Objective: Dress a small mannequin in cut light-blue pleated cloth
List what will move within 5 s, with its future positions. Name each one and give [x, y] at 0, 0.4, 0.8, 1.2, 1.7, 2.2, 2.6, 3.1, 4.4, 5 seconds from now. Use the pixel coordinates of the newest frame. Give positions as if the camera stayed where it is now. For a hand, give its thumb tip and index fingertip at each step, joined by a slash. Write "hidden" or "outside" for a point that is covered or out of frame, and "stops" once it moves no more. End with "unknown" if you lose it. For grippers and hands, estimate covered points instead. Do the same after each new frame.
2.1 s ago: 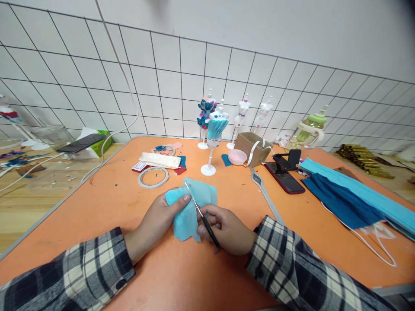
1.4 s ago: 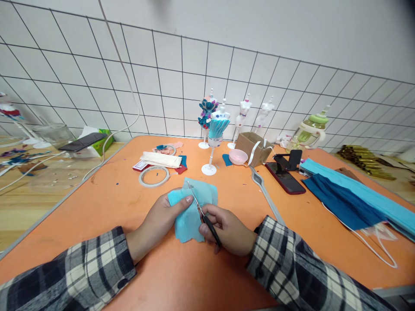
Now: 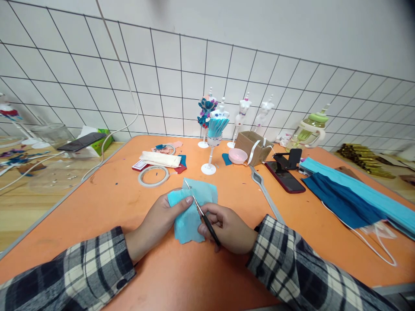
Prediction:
black-handled scissors: [204, 216] [204, 216] [204, 216] [204, 216] [204, 216] [204, 216] [204, 216] [204, 216] [219, 200] [252, 185]
light-blue pleated mask cloth: [184, 216] [184, 216] [184, 217] [184, 217] [185, 218] [184, 218] [185, 218] [184, 218] [165, 194] [148, 169]
left hand: [194, 198]/[196, 205] [195, 199]/[196, 204] [195, 199]/[196, 205] [195, 200]/[194, 208] [195, 200]/[195, 206] [196, 201]/[194, 209] [196, 201]/[194, 207] [197, 201]/[194, 207] [171, 178]/[173, 178] [176, 199]/[181, 184]
right hand: [195, 232]/[195, 222] [195, 232]/[194, 222] [195, 231]/[195, 222] [196, 231]/[195, 221] [196, 231]/[196, 222] [196, 231]/[196, 222] [196, 231]/[196, 222] [194, 233]/[196, 222] [232, 203]/[207, 215] [251, 197]/[248, 184]

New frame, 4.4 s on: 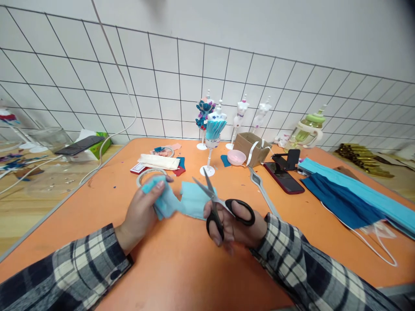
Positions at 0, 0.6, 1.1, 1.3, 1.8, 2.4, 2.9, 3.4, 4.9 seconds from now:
black-handled scissors: [217, 203] [250, 186] [252, 190] [250, 190] [256, 188] [256, 188] [256, 188] [256, 188] hidden
thin light-blue cloth piece: [196, 200] [196, 200] [190, 191] [182, 186] [192, 193] [199, 197] [197, 192] stops
light-blue pleated mask cloth: [163, 197] [146, 172] stops
left hand: [169, 181]/[171, 181] [175, 202]/[180, 186] [180, 187]/[181, 194] [176, 179]/[179, 181] [181, 185]/[182, 190] [169, 211]/[176, 211] [171, 203]/[168, 208] [190, 226]/[205, 201] [202, 241]/[203, 206]
right hand: [229, 206]/[205, 219] [250, 198]/[247, 185] [253, 201]/[250, 189] [256, 202]/[249, 188] [214, 192]/[210, 190] [226, 206]/[226, 207] [223, 200]/[233, 205] [225, 202]/[232, 205] [232, 201]/[229, 188]

